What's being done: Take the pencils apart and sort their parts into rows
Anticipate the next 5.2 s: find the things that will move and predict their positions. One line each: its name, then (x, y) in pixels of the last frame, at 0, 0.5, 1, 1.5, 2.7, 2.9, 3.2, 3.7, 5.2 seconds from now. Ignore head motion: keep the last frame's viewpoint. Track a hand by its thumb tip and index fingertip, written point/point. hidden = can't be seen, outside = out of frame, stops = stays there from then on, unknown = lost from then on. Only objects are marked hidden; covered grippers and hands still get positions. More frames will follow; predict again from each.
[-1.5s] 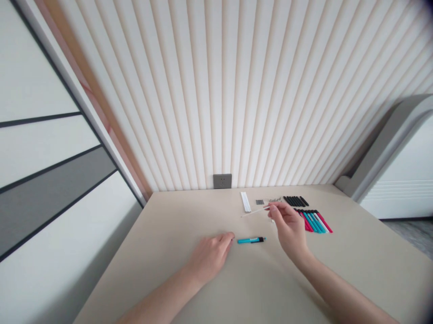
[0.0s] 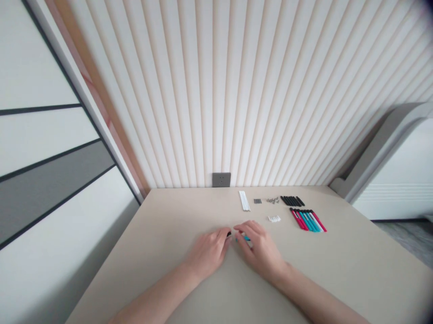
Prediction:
left hand: (229, 240)/(232, 235) (227, 248)/(239, 223) (228, 240)/(233, 230) (228, 239)/(233, 234) (230, 239)/(236, 239) (231, 240)/(236, 241) (232, 241)/(237, 242) (232, 241)/(237, 242) (234, 244)/(231, 245)
right hand: (240, 232)/(235, 229) (237, 244)/(234, 242) (236, 246)/(235, 248) (236, 245)/(238, 248) (270, 200)/(270, 203) (268, 202)/(269, 204) (271, 204)/(271, 207) (266, 199)/(266, 204) (243, 243)/(238, 229)

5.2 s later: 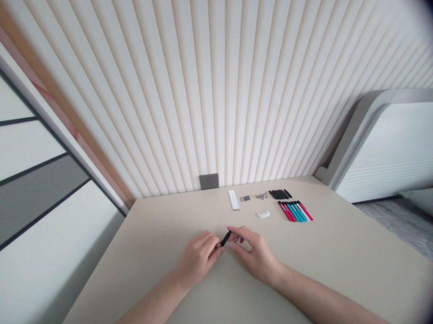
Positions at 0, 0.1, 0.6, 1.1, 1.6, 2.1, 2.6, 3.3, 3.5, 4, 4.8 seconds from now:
teal pencil barrel with black clip: (241, 238) (241, 238) (241, 236) (235, 240) (234, 241) (232, 234) (231, 238) (228, 239) (228, 240) (228, 238) (225, 240)
black pencil grip: (225, 238) (227, 241) (248, 214) (290, 186) (288, 185) (226, 245) (227, 248) (227, 251) (226, 248) stops
silver cone tip: (221, 246) (221, 247) (244, 223) hidden hidden hidden hidden hidden (232, 247) stops
left hand: (223, 247)/(220, 249) (224, 249)/(221, 252) (225, 254)/(236, 242) (225, 252)/(228, 252) (224, 251)/(231, 244) (226, 249)/(225, 247) (225, 250)/(222, 253) (224, 256)/(219, 264) (222, 252)/(219, 262) stops
right hand: (231, 245)/(226, 232) (230, 247)/(225, 238) (248, 217)/(244, 207) (287, 189)/(285, 186) (287, 187)/(281, 185) (233, 248)/(222, 245) (235, 238)/(239, 256) (233, 248)/(237, 261) (233, 248)/(231, 254) (232, 244)/(230, 249) (234, 245)/(228, 247)

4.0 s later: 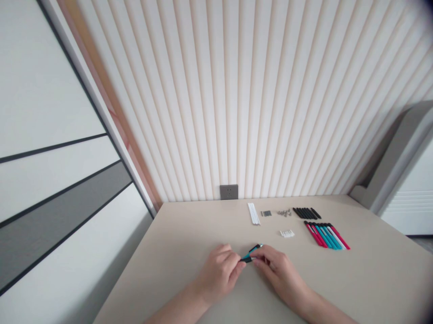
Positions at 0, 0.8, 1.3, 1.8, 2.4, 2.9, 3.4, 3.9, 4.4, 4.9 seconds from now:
black pencil grip: (246, 259) (247, 260) (245, 263) (260, 256) (263, 264) (259, 254) (256, 255) (309, 202) (320, 209) (319, 211)
silver cone tip: (253, 258) (251, 259) (250, 259) (276, 222) (289, 213) hidden hidden hidden hidden hidden
left hand: (243, 264)/(237, 274) (241, 262)/(236, 276) (247, 268)/(247, 266) (246, 274)/(257, 262) (248, 272)/(262, 269) (248, 270)/(262, 266) (247, 268)/(257, 267) (245, 263)/(251, 267) stops
right hand: (253, 260)/(251, 265) (255, 261)/(249, 262) (253, 259)/(248, 262) (282, 227)/(275, 225) (293, 217)/(289, 214) (286, 220)/(281, 218) (260, 252)/(257, 254) (311, 207)/(310, 208) (319, 210)/(316, 210) (319, 212)/(312, 209)

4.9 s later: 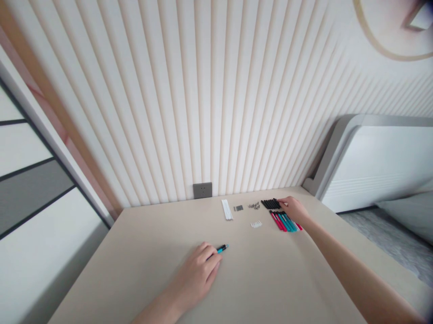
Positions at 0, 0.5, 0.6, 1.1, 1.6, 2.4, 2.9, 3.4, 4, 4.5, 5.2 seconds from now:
black pencil grip: (281, 202) (282, 204) (282, 203) (280, 203) (281, 203) (282, 193) (285, 197) (284, 197) (286, 200) (282, 203) (280, 203)
right hand: (281, 203)/(277, 201) (282, 205)/(280, 205) (282, 205)/(280, 205) (285, 206)/(277, 203) (283, 206)/(280, 204) (290, 194)/(285, 192) (291, 196)/(286, 195) (279, 197)/(276, 198) (287, 202)/(285, 202) (281, 205)/(278, 206) (280, 208)/(276, 203)

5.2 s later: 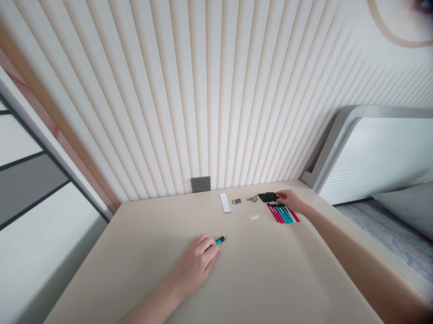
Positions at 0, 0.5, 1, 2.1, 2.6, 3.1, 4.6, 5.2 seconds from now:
teal pencil barrel with black clip: (220, 240) (215, 242) (218, 241) (228, 241) (289, 189) (299, 212) stops
small white plastic piece: hidden hidden hidden hidden hidden hidden (219, 243) (249, 211)
left hand: (216, 253)/(222, 256) (212, 248)/(214, 246) (213, 246)/(216, 242) (216, 250)/(218, 252) (216, 252)/(223, 250) (216, 251)/(223, 247) (217, 249)/(221, 247) (211, 244)/(218, 240)
right hand: (277, 201)/(273, 196) (254, 213)/(248, 210) (224, 244)/(219, 244) (232, 249)/(225, 243) (285, 193)/(282, 190) (295, 204)/(294, 205) (220, 252)/(217, 251) (250, 216)/(246, 217)

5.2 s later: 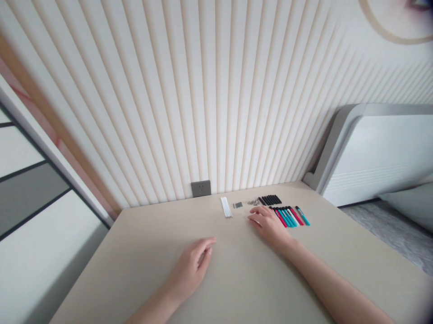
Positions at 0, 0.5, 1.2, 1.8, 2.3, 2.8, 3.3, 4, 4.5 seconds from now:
left hand: (212, 250)/(219, 246) (219, 264)/(225, 265) (218, 264)/(225, 266) (220, 279)/(225, 275) (221, 276)/(224, 273) (221, 276)/(221, 276) (220, 274)/(218, 276) (214, 274)/(207, 286) (215, 272)/(207, 285)
right hand: (251, 220)/(248, 221) (251, 223)/(248, 224) (252, 222)/(249, 224) (222, 282)/(201, 258) (223, 280)/(201, 261) (222, 279)/(200, 260) (222, 278)/(199, 262) (274, 205)/(269, 202) (265, 209)/(261, 206)

